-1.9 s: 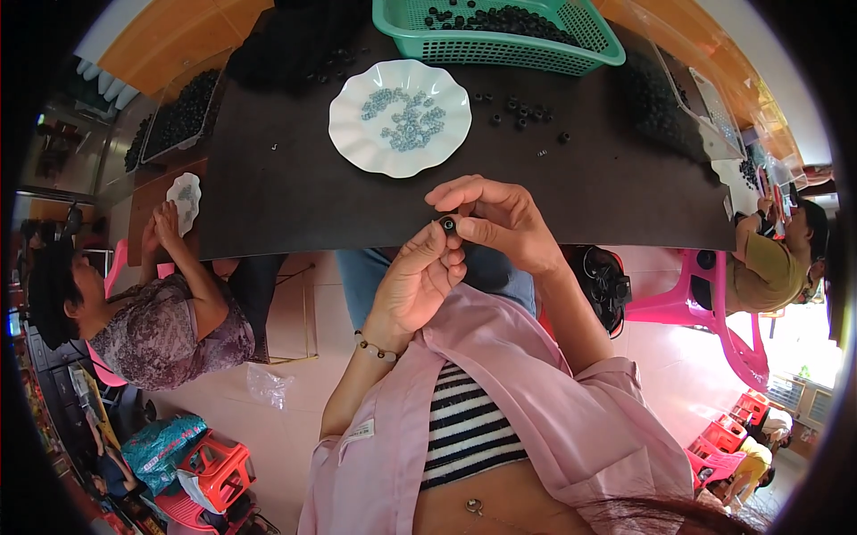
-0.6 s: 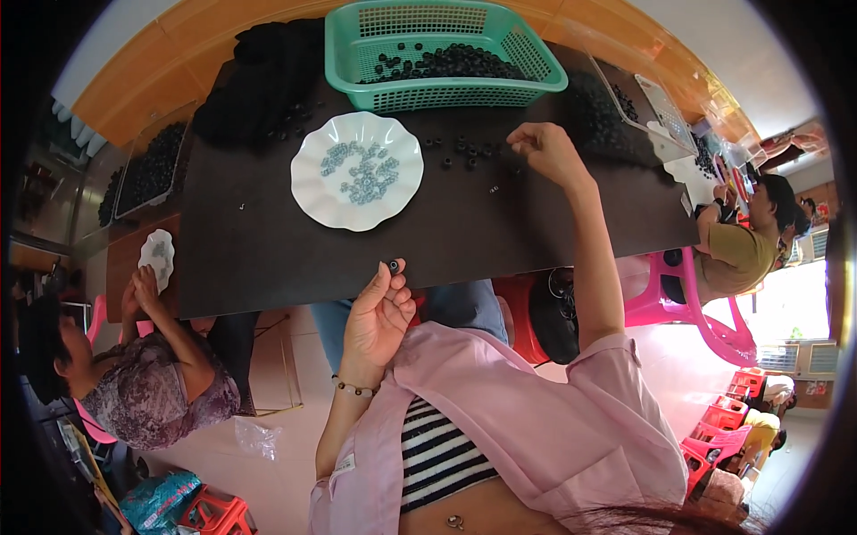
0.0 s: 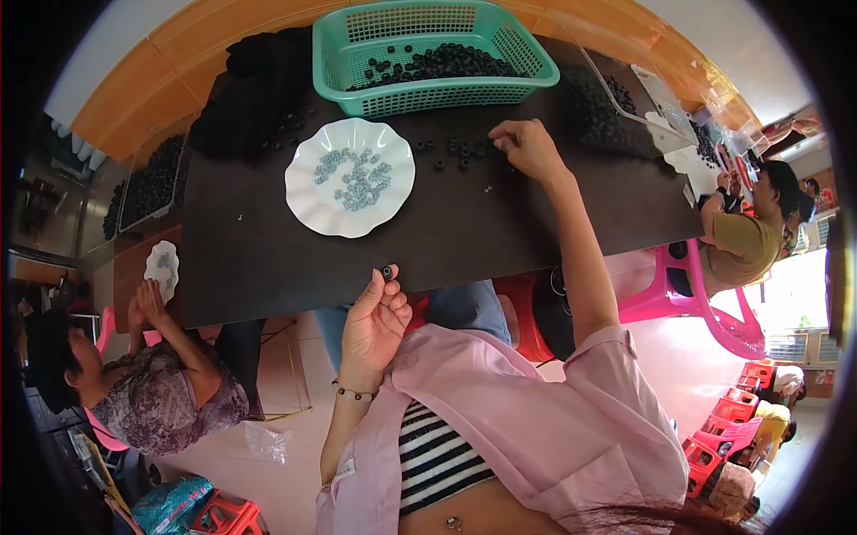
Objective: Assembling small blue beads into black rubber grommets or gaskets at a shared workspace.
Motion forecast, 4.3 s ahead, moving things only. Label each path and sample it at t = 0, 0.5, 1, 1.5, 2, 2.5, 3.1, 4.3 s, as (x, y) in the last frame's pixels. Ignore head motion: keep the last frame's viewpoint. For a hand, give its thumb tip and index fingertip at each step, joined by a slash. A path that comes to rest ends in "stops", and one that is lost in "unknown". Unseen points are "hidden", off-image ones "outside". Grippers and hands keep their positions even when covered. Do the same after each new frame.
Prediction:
black rubber grommet: (388, 273) (389, 274) (407, 272) (406, 280) (407, 284) (409, 285) (413, 303) (412, 314)
black rubber cap: (494, 143) (491, 135) (416, 262) (395, 297) (391, 302) (392, 304) (396, 321) (388, 334)
right hand: (503, 140)/(497, 133) (495, 138)/(495, 132) (436, 256)/(438, 241) (422, 289)/(426, 270) (423, 291)/(425, 274) (423, 293)/(425, 275) (426, 322)/(397, 288) (430, 321)/(396, 305)

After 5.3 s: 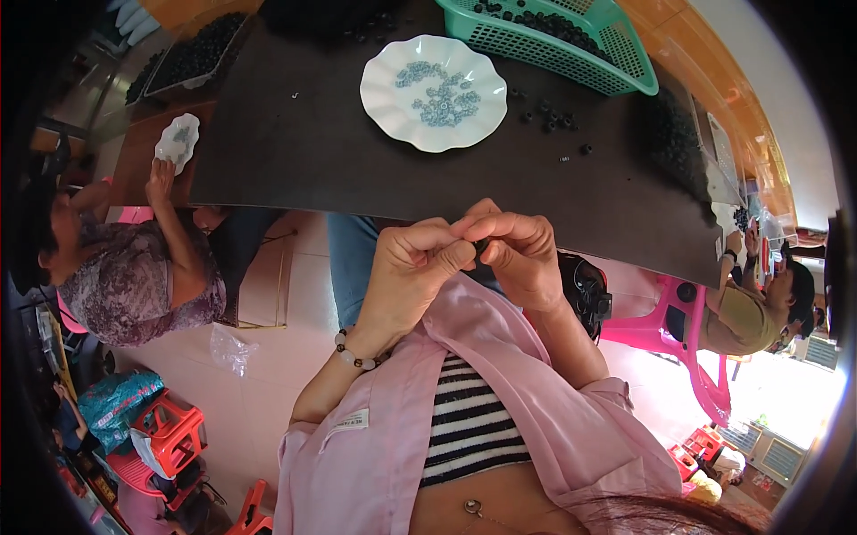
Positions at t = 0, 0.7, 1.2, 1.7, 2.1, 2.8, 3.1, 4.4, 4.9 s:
black rubber grommet: (478, 247) (491, 211) (588, 149) hidden hidden hidden hidden hidden hidden
black rubber cap: (483, 246) (496, 220) (589, 153) hidden hidden hidden hidden hidden hidden
black rubber grommet: (585, 150) (585, 150) (585, 150) (585, 150) (571, 155) (540, 168) (502, 213) (475, 214) (476, 209)
small pale blue bead: (565, 158) (565, 158) (565, 158) (565, 158) (565, 158) (565, 158) (565, 158) (565, 158) (517, 184)
left hand: (475, 247)/(481, 247) (478, 214)/(488, 221) (465, 206)/(480, 204) (453, 196)/(468, 193) (449, 200)/(461, 192) (467, 198)/(484, 202) (480, 201)/(497, 216) (458, 206)/(480, 215) (465, 206)/(484, 211)
right hand: (492, 252)/(467, 232) (510, 233)/(478, 198) (593, 155)/(583, 141) (706, 121)/(712, 119) (596, 147)/(603, 137) (540, 179)/(545, 156) (508, 225)/(519, 201) (573, 162)/(572, 152) (531, 181)/(529, 177)

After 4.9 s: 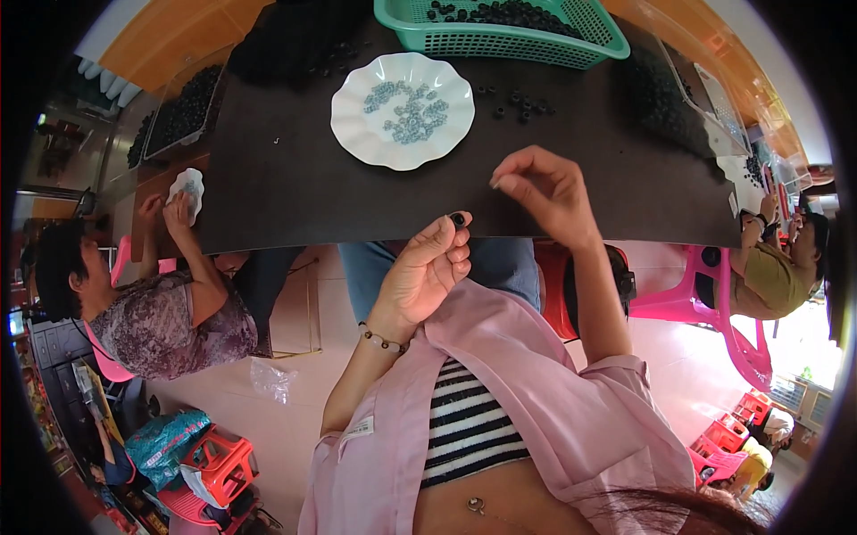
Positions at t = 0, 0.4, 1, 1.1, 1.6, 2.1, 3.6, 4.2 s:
black rubber grommet: (457, 219) (449, 221) (445, 223) (441, 222) (430, 212) (431, 212) (433, 216) (426, 210)
small pale blue bead: (494, 186) (455, 215) (449, 223) (445, 222) (432, 213) (430, 215) (439, 215) (436, 210)
black rubber cap: (549, 111) (549, 111) (549, 111) (549, 111) (549, 111) (562, 113) (481, 179) (449, 206)
left hand: (444, 218)/(466, 219) (438, 221)/(451, 226) (433, 224)/(449, 222) (430, 222)/(448, 219) (416, 212)/(438, 212) (413, 213)/(435, 212) (421, 215)/(443, 212) (416, 211)/(435, 217)
right hand: (507, 179)/(505, 176) (464, 220)/(463, 213) (464, 223)/(459, 208) (468, 207)/(464, 194) (557, 119)/(557, 114) (570, 115)/(568, 105) (485, 178)/(478, 173) (456, 210)/(451, 195)

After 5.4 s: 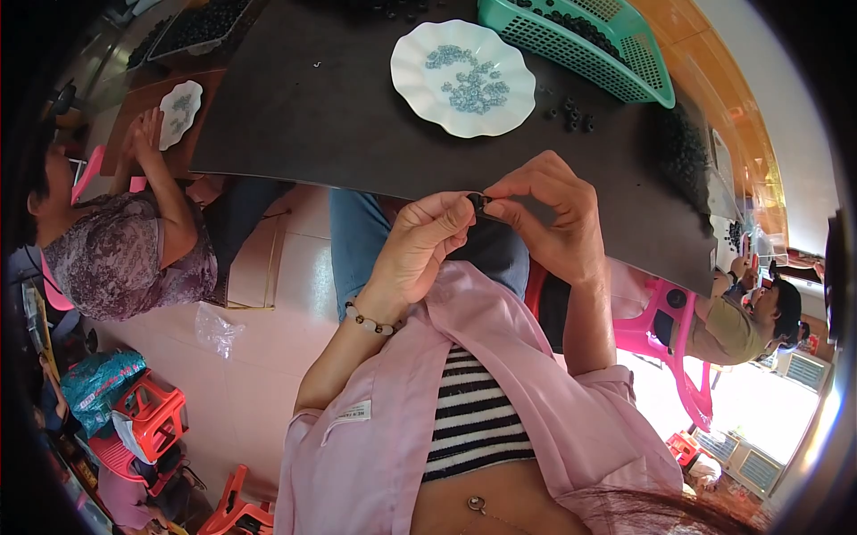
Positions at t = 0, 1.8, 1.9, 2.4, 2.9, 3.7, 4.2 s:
black rubber grommet: (474, 201) (484, 271) (487, 264) (498, 250) (675, 173) hidden hidden
black rubber cap: (485, 202) (492, 274) (495, 267) (506, 253) (676, 175) hidden hidden
left hand: (460, 203)/(473, 202) (477, 278)/(481, 278) (477, 269)/(483, 266) (488, 252)/(492, 251) (461, 200)/(471, 206) (454, 199)/(462, 209) (453, 200)/(464, 210)
right hand: (496, 209)/(499, 193) (492, 295)/(467, 257) (506, 292)/(471, 242) (503, 277)/(485, 231) (675, 184)/(671, 159) (628, 137)/(627, 126) (592, 136)/(598, 128)

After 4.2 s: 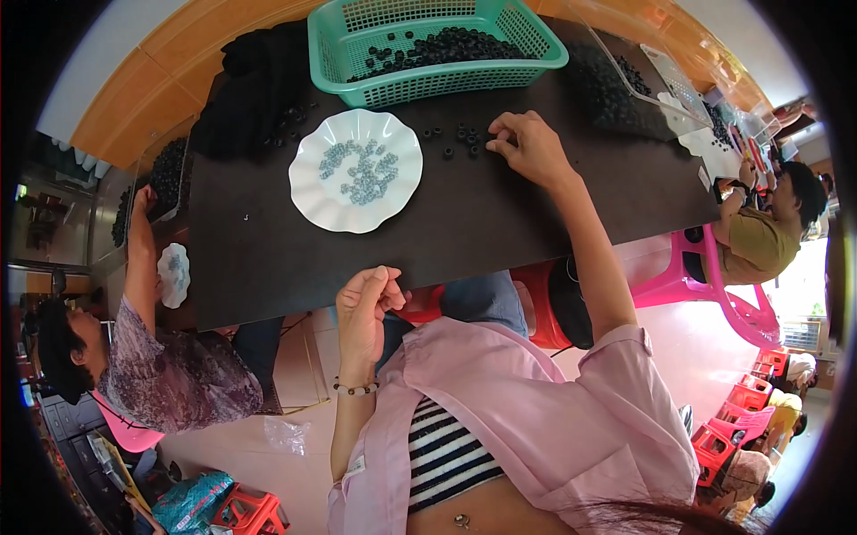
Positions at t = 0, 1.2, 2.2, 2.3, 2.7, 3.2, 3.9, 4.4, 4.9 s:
black rubber grommet: (489, 139) (419, 226) (391, 242) (392, 241) (390, 241) (365, 238) (352, 236) stops
left hand: (381, 270)/(397, 273) (400, 230)/(417, 223) (380, 246)/(397, 232) (381, 246)/(398, 232) (379, 247)/(400, 241) (352, 242)/(371, 235) (338, 240)/(359, 234) (340, 241)/(362, 235) unknown
right hand: (497, 143)/(499, 133) (434, 227)/(432, 216) (404, 249)/(386, 229) (404, 248)/(386, 230) (400, 247)/(389, 233) (389, 204)/(377, 194) (370, 165)/(370, 158) (372, 161)/(364, 158) (368, 152)/(360, 151)

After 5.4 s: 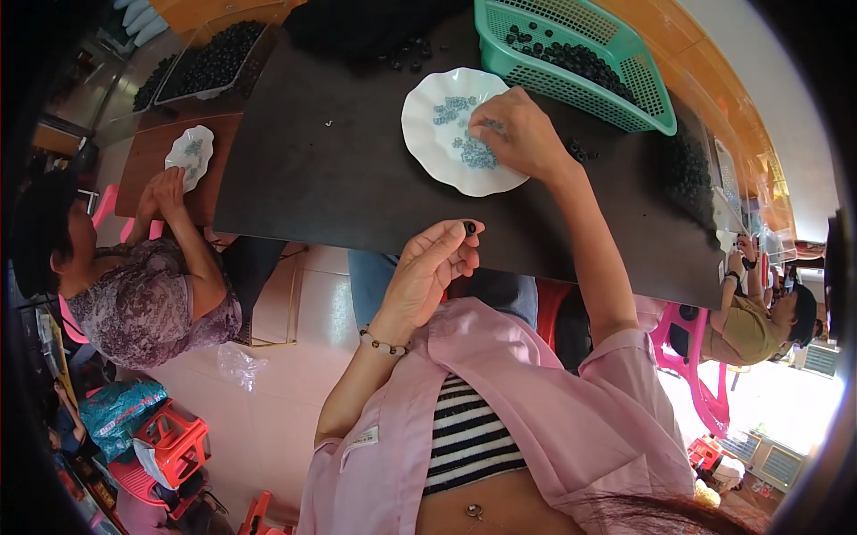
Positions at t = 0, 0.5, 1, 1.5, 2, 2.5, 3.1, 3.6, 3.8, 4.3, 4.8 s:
black rubber grommet: (470, 227) (467, 227) (468, 226) (466, 227) (465, 229) (464, 224) (469, 191) (527, 140) (538, 143) hidden hidden
small pale blue bead: hidden hidden hidden hidden hidden (439, 129) (480, 108) (542, 119) (551, 129) (560, 125) (552, 122)
right hand: (485, 127)/(479, 112) (486, 125)/(467, 108) (494, 105)/(481, 92) (498, 112)/(488, 98) (445, 123)/(442, 117) (458, 131)/(447, 126) (488, 113)/(483, 108) (550, 128)/(549, 116) (557, 137)/(559, 126) (567, 134)/(570, 121) (558, 129)/(558, 120)

